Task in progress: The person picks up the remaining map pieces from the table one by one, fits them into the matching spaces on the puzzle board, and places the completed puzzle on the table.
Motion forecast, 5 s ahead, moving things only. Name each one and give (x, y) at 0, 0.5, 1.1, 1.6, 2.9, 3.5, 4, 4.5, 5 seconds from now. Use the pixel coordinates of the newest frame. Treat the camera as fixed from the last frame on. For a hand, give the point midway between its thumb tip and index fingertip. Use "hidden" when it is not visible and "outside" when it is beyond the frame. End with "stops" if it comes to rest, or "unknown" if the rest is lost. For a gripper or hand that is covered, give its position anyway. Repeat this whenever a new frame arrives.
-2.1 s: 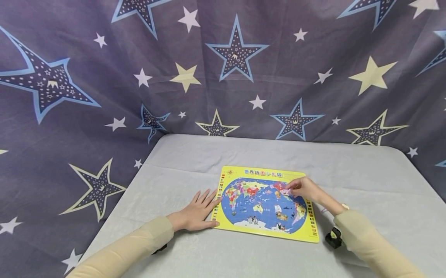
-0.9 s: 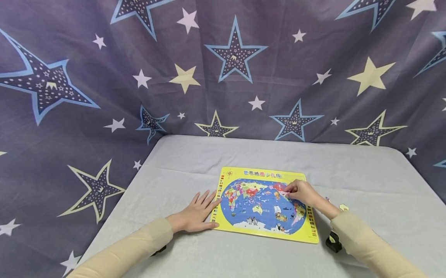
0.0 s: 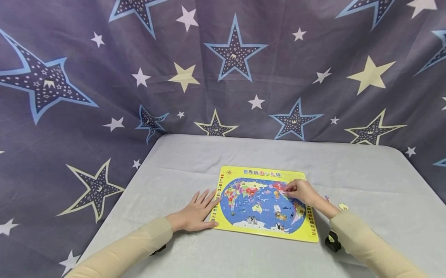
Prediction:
right hand: (279, 191) (287, 189) (305, 190) (319, 193) (342, 221) (336, 232) (331, 237) stops

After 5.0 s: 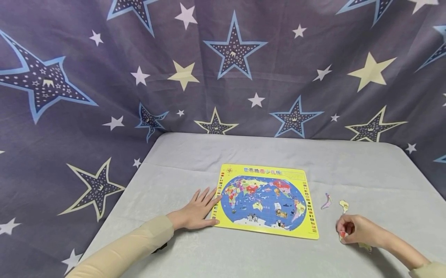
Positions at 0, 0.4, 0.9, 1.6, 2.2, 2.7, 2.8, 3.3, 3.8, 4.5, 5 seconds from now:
red and green map piece: (343, 236) (341, 234) (327, 225) (302, 213) (290, 207) (278, 203) (276, 202) (265, 199) (253, 198) (242, 197) (236, 197)
right hand: (333, 236) (331, 233) (318, 224) (295, 211) (283, 206) (272, 200) (270, 199) (260, 197) (248, 196) (238, 194) (233, 194)

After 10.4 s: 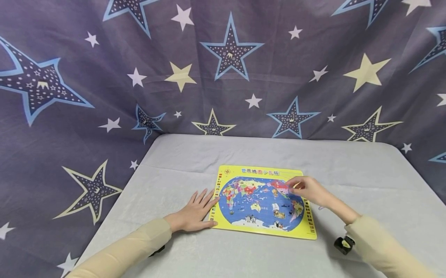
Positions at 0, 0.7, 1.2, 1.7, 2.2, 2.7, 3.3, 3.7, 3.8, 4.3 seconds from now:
right hand: (283, 187) (310, 189) (316, 192) stops

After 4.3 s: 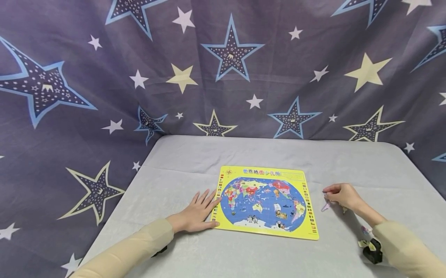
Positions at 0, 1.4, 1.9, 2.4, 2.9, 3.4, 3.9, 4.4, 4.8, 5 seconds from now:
long curved purple map piece: (327, 203) (322, 202) (311, 204) (304, 206) (302, 209) (300, 211) stops
right hand: (319, 193) (314, 190) (303, 193) (297, 196) (294, 199) (292, 202) (292, 203) (291, 204) (290, 210) (289, 210)

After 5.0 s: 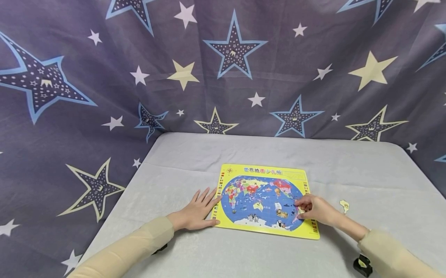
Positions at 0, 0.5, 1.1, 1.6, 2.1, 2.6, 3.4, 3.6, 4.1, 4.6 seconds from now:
right hand: (290, 210) (289, 209) (289, 209) (288, 209) (287, 209) (288, 217) (292, 207) (293, 203) stops

